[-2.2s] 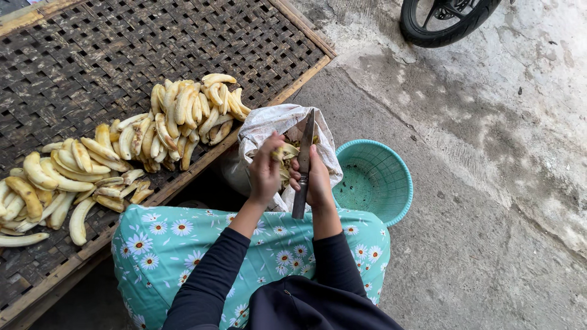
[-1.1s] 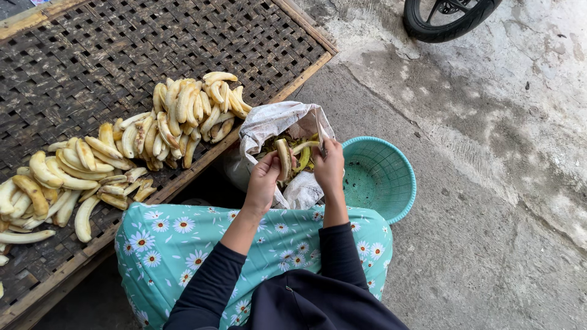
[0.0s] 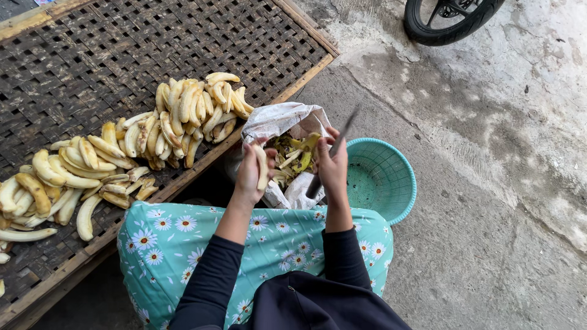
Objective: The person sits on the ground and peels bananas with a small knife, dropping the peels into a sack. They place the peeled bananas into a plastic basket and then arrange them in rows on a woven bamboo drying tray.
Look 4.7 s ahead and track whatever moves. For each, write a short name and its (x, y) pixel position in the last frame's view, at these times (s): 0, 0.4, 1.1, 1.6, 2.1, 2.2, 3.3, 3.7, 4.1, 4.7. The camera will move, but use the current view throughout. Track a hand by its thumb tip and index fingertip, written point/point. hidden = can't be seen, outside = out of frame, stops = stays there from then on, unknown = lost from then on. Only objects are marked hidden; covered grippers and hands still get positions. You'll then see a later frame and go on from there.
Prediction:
small knife with dark handle: (332, 152) (275, 168) (269, 166) hidden hidden hidden (348, 146) (341, 151) (320, 144) (318, 169)
small banana: (261, 167) (254, 136) (256, 142) (273, 155) (275, 161) (271, 159) hidden hidden hidden hidden
left hand: (246, 143)/(265, 140) (231, 119)/(242, 110) (227, 120)/(241, 117) (250, 130)/(266, 131) (257, 140)/(272, 135) (253, 141)/(271, 132) (308, 159)/(300, 142) (299, 151)/(295, 140) (301, 151)/(297, 139) (297, 157)/(305, 149)
right hand: (324, 138)/(328, 129) (279, 174)/(274, 148) (278, 176)/(271, 153) (282, 171)/(277, 147) (278, 166)/(275, 140) (277, 167)/(275, 142) (345, 155)/(360, 141) (336, 157)/(349, 142) (320, 157)/(327, 135) (320, 153)/(312, 151)

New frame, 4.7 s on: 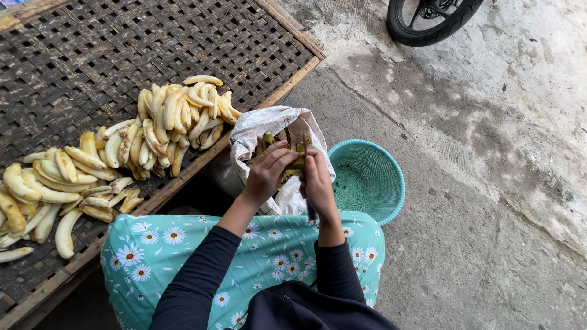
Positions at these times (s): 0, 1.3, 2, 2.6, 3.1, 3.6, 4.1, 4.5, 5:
small knife with dark handle: (308, 174) (304, 156) (291, 151) (296, 158) (334, 143) (312, 145) (301, 152) (289, 160) (268, 173)
small banana: (283, 153) (260, 139) (276, 140) (283, 153) (277, 160) (236, 141) (273, 157) (258, 157) (250, 136)
left hand: (287, 163)/(294, 154) (257, 139)/(252, 127) (272, 144)/(271, 131) (283, 163)/(288, 158) (272, 168)/(276, 158) (240, 135)/(245, 125) (272, 142)/(283, 134) (241, 133)/(259, 131) (220, 110)/(243, 107)
right hand: (309, 158)/(302, 157) (295, 156)/(294, 153) (293, 162)/(292, 157) (293, 164)/(290, 159) (326, 145)/(324, 148) (307, 149)/(313, 148) (296, 153)/(296, 150) (305, 152)/(314, 130) (277, 183)/(271, 158)

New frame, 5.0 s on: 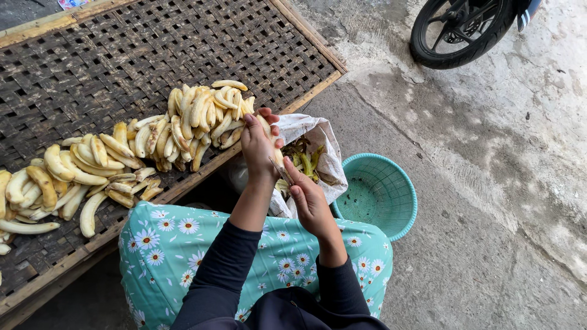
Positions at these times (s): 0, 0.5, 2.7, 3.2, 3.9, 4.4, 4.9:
small knife with dark handle: (283, 175) (283, 176) hidden (359, 204) stops
small banana: (270, 140) (279, 155) hidden hidden hidden hidden hidden
left hand: (244, 113)/(266, 112) (253, 122)/(271, 126) unknown
right hand: (292, 187)/(288, 162) (293, 184)/(289, 158) (365, 207)/(372, 201) (405, 275)/(416, 272) (487, 218)/(504, 216) (441, 221)/(453, 215) (426, 232)/(438, 225)

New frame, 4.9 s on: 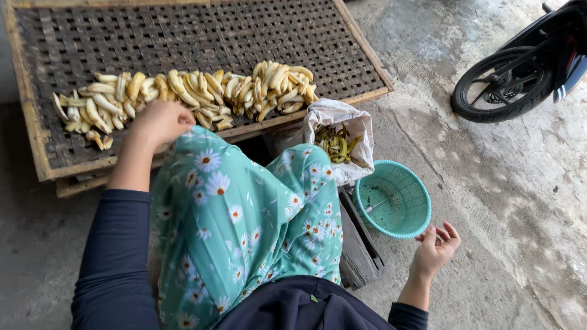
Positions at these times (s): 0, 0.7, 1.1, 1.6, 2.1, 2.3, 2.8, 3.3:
white woven sack of peels: (335, 143) (335, 143) (335, 143) (335, 143) (341, 140) (344, 136) (386, 126) (399, 127)
left hand: (192, 126)/(193, 121) (171, 112)/(176, 113) (224, 82)/(227, 80) (222, 90)/(225, 90) (208, 91)/(209, 89) (222, 104)/(223, 101) (164, 120)/(162, 118) (132, 163)/(137, 169)
right hand: (433, 228)/(446, 225) (442, 269)/(455, 269) (439, 280)/(452, 280) (385, 234)/(386, 231) (384, 169)/(381, 169) (408, 147)/(407, 147) (449, 118)/(451, 110) (448, 125)/(453, 120)

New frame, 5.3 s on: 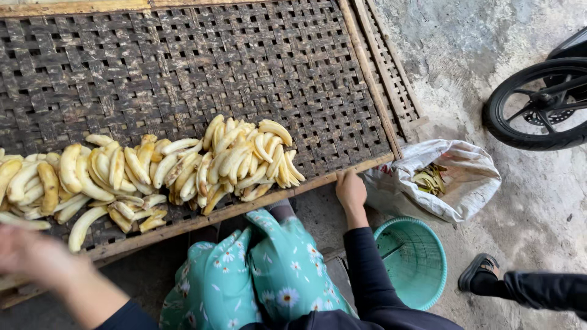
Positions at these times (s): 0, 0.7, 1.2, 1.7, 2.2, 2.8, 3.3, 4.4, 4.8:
woven bamboo drying tray: (174, 115) (431, 103) stops
handful of peeled banana slices: (268, 142) (268, 142) (282, 138) (284, 141) (283, 121) (366, 159) (357, 158) (342, 137) (334, 133)
peeled banana slice: hidden hidden (330, 154) (361, 126) (398, 170) (455, 151) (462, 144) (439, 160) (432, 154)
left hand: (48, 212)/(21, 206) (274, 111)/(271, 102) (282, 133)/(295, 115) (283, 138)/(290, 126) (294, 121)/(287, 114) (377, 137)/(376, 135) (367, 137)/(366, 139) (352, 125)/(343, 121) (344, 120)/(334, 118)
right hand: (336, 169)/(342, 175) (264, 174)/(275, 149) (305, 154)/(299, 145) (340, 139)/(333, 129) (377, 176)/(374, 164) (388, 143)/(387, 129) (404, 141)/(400, 138) (399, 158)/(394, 152) (397, 151)/(393, 145)

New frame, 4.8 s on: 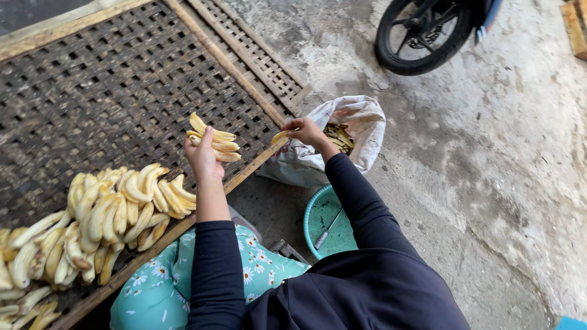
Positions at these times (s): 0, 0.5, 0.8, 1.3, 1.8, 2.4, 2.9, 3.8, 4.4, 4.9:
handful of peeled banana slices: (214, 141) (210, 143) (216, 143) (246, 159) (225, 151) (233, 153) (211, 148) (216, 141) (230, 158) (256, 158)
peeled banana slice: (281, 137) (263, 142) (265, 142) (261, 137) stops
left hand: (208, 128)/(200, 128) (205, 130)/(198, 129) (211, 130)/(205, 131) (252, 144)/(244, 139) (223, 140)/(216, 135) (240, 144)/(230, 140) (209, 132)/(198, 133) (212, 129)/(203, 128) (226, 146)/(223, 142) (256, 148)/(245, 141)
right hand: (282, 134)/(276, 129) (261, 136)/(257, 135) (266, 136)/(262, 135) (251, 131)/(242, 129) (260, 127)/(256, 126) (239, 134)/(232, 131) (255, 122)/(249, 121) (241, 143)/(236, 136) (233, 134)/(229, 133) (243, 120)/(239, 119)

